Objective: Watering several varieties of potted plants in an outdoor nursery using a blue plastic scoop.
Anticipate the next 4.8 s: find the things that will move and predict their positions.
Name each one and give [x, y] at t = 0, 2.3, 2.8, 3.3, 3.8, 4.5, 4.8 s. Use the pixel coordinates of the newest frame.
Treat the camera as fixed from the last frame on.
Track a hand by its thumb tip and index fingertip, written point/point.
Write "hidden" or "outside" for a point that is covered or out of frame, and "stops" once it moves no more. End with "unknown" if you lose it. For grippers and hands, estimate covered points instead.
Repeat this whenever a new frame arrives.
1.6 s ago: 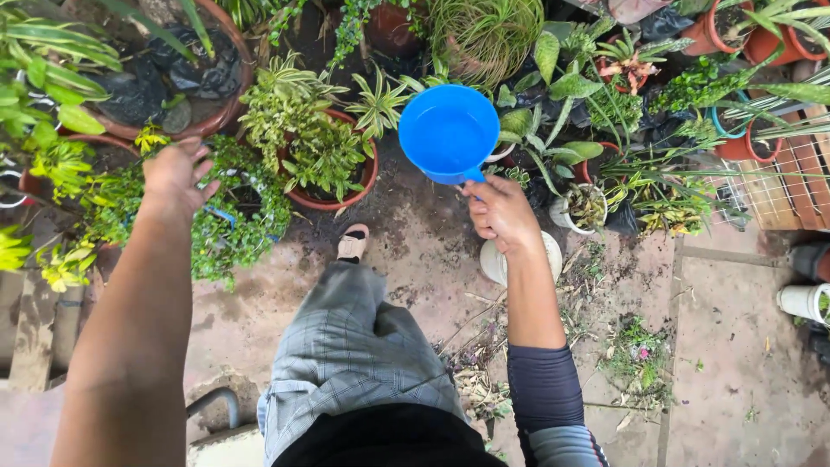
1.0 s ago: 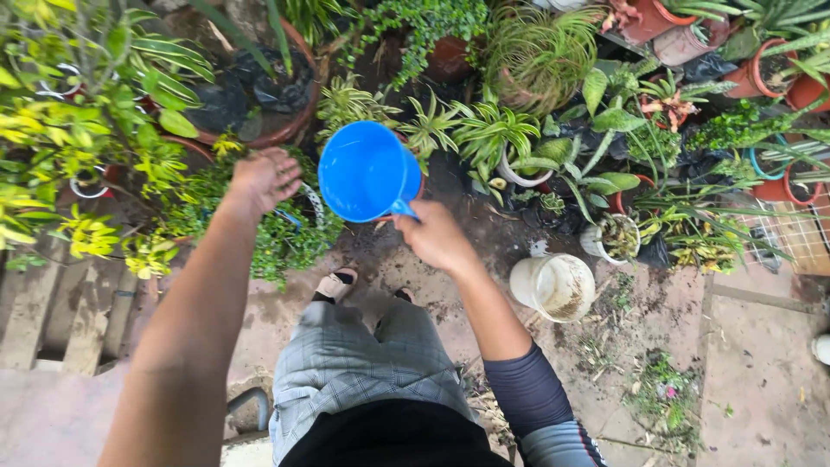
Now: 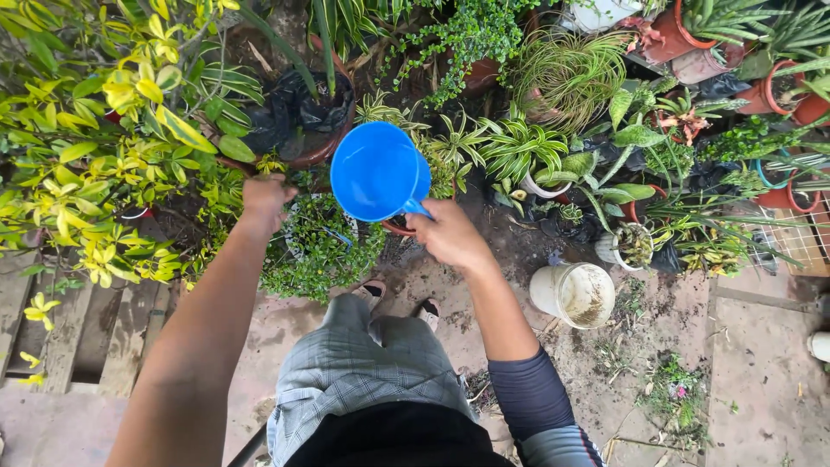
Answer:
blue plastic scoop: [379, 173] outside outside outside [542, 152] [514, 162] [513, 151]
left hand: [277, 176]/[284, 175] outside unknown
right hand: [411, 218]/[409, 226] outside outside outside [561, 192]/[552, 194] [527, 209]/[525, 203] [528, 196]/[525, 193]

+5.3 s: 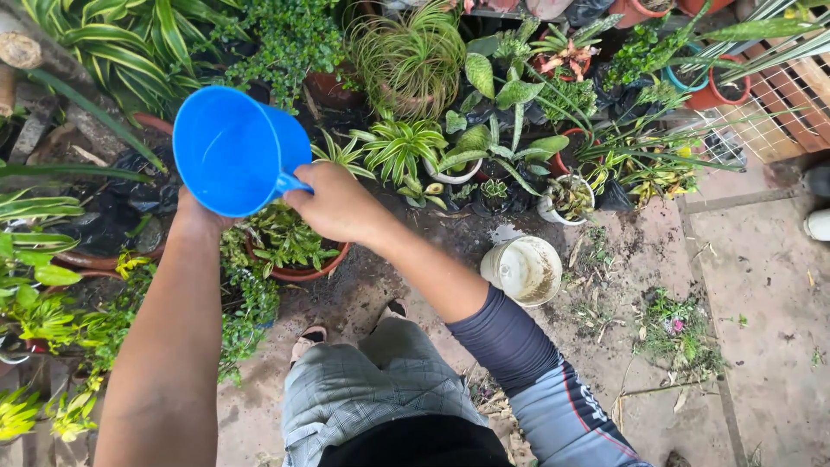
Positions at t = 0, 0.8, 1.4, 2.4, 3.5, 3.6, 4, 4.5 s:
blue plastic scoop: [237, 152] [402, 95] outside outside outside outside outside outside
left hand: [205, 153]/[235, 139] [339, 105]/[360, 99] [420, 17]/[431, 21] outside outside outside outside outside
right hand: [288, 195]/[293, 197] [428, 143]/[426, 144] [496, 38]/[489, 39] outside outside outside outside outside

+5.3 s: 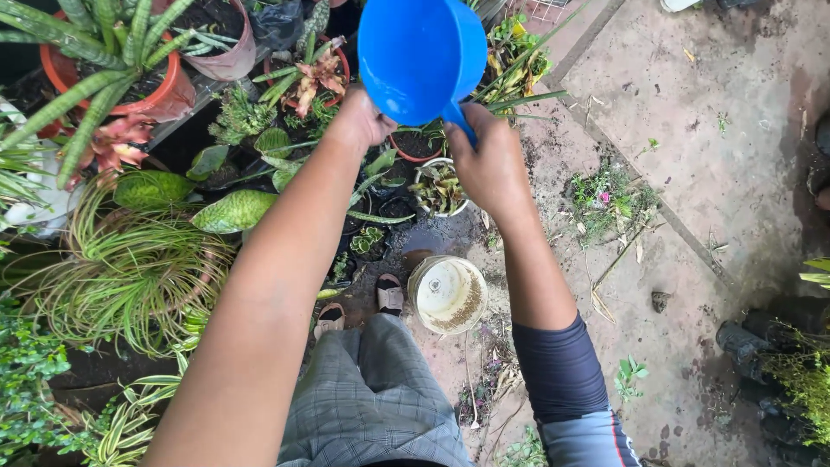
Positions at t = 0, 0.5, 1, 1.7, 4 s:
blue plastic scoop: [420, 57] [540, 102] [602, 122] [534, 71] hidden
left hand: [389, 70]/[398, 73] [471, 104]/[473, 122] [520, 123]/[528, 134] [478, 92]/[482, 93] unknown
right hand: [452, 126]/[453, 121] [556, 169]/[556, 161] [606, 188]/[609, 184] [550, 142]/[554, 139] outside

